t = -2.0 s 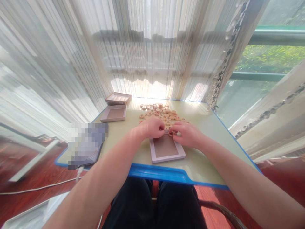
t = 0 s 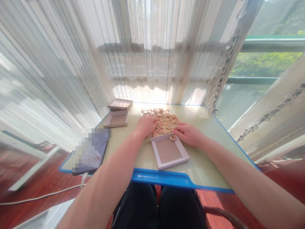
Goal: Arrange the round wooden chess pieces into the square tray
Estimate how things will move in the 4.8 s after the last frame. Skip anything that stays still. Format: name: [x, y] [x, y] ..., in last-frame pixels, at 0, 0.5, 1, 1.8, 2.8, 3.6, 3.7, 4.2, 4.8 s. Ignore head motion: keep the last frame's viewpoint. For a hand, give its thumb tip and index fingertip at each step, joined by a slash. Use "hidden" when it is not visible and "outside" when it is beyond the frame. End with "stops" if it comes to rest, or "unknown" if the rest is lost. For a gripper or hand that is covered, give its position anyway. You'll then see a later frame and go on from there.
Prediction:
round wooden chess piece: hidden hidden hidden [172, 123] [170, 136] stops
left hand: [157, 122]/[157, 124] [158, 123]/[159, 122] [166, 123]/[165, 119] [171, 124]/[170, 120] [163, 123]/[165, 124] [159, 123]/[161, 125] [158, 123]/[161, 125] [159, 124]/[161, 126] [163, 127]/[161, 127]
right hand: [175, 131]/[174, 134] [177, 135]/[176, 137] [173, 136]/[175, 138] [172, 129]/[170, 121] [171, 137]/[171, 135] [170, 139]/[170, 135] [170, 139]/[170, 135] [170, 138]/[169, 136] [172, 135]/[172, 134]

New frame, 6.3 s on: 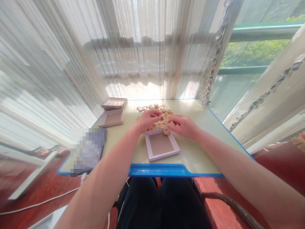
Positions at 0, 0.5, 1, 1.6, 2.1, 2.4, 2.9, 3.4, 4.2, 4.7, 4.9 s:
round wooden chess piece: hidden [167, 122] [170, 128] [167, 142] [168, 140] [168, 140] [167, 138] stops
left hand: [162, 119]/[161, 116] [166, 121]/[167, 118] [158, 124]/[159, 123] [157, 132]/[157, 131] [159, 130]/[158, 130] [159, 130]/[159, 129] [159, 130]/[158, 130] [159, 129]/[158, 130] [159, 130]/[158, 130] [158, 129]/[157, 130] [159, 124]/[156, 128]
right hand: [169, 125]/[169, 124] [168, 127]/[168, 120] [170, 130]/[171, 125] [169, 143]/[170, 139] [169, 141]/[170, 138] [170, 141]/[170, 138] [169, 139]/[168, 137] [169, 138]/[168, 137] [172, 129]/[171, 130] [177, 119]/[173, 119] [175, 121]/[172, 122]

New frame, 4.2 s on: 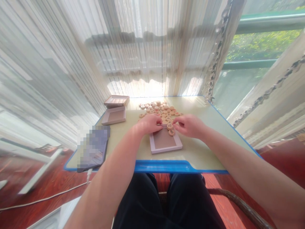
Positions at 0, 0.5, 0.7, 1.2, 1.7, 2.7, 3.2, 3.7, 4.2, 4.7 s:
left hand: [162, 127]/[160, 127] [161, 125]/[160, 127] [162, 121]/[159, 125] [152, 116]/[155, 118] [153, 114]/[156, 115] [152, 115]/[155, 117] [153, 116]/[156, 118] [154, 116]/[158, 118] [158, 110]/[158, 113] [156, 108]/[154, 117]
right hand: [175, 126]/[173, 126] [180, 116]/[176, 116] [177, 118]/[175, 119] [174, 120]/[170, 120] [173, 120]/[170, 121] [178, 115]/[177, 113] [185, 113]/[185, 112] [181, 118]/[177, 112] [176, 120]/[173, 116] [175, 121]/[174, 121]

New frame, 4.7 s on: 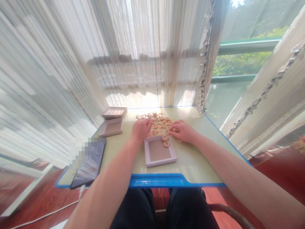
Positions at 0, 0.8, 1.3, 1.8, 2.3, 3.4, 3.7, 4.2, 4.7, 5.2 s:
left hand: [151, 118]/[150, 127] [152, 119]/[148, 129] [158, 124]/[160, 124] [160, 130]/[159, 135] [159, 127]/[158, 129] [142, 126]/[147, 122] [142, 127]/[147, 123] [142, 127]/[146, 123] [140, 126]/[143, 122] [144, 130]/[142, 130]
right hand: [170, 131]/[169, 130] [171, 133]/[168, 130] [169, 134]/[170, 132] [179, 124]/[174, 125] [179, 124]/[175, 126] [174, 129]/[170, 128] [176, 126]/[169, 126] [184, 124]/[179, 120] [183, 127]/[183, 124] [180, 123]/[179, 122]

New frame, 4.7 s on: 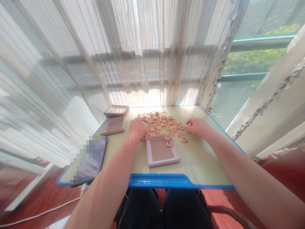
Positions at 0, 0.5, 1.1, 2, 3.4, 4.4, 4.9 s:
left hand: [143, 126]/[145, 122] [146, 130]/[145, 130] [148, 128]/[146, 128] [148, 129]/[151, 124] [151, 126]/[152, 126] [142, 125]/[146, 121] [145, 135]/[143, 129]
right hand: [187, 127]/[186, 125] [184, 124]/[183, 123] [177, 132]/[174, 131] [179, 128]/[175, 129] stops

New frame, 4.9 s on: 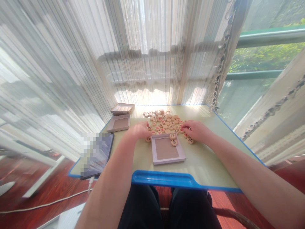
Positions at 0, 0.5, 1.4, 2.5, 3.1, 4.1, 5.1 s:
left hand: [150, 134]/[148, 128] [151, 130]/[148, 128] [148, 125]/[148, 127] [159, 127]/[166, 126] [167, 126]/[166, 131] [167, 128]/[166, 131] [167, 131]/[165, 131]
right hand: [184, 128]/[182, 130] [185, 127]/[181, 123] [186, 128]/[181, 124] [180, 128]/[173, 126] [177, 125]/[171, 132] [175, 128]/[173, 132] [176, 126]/[176, 130]

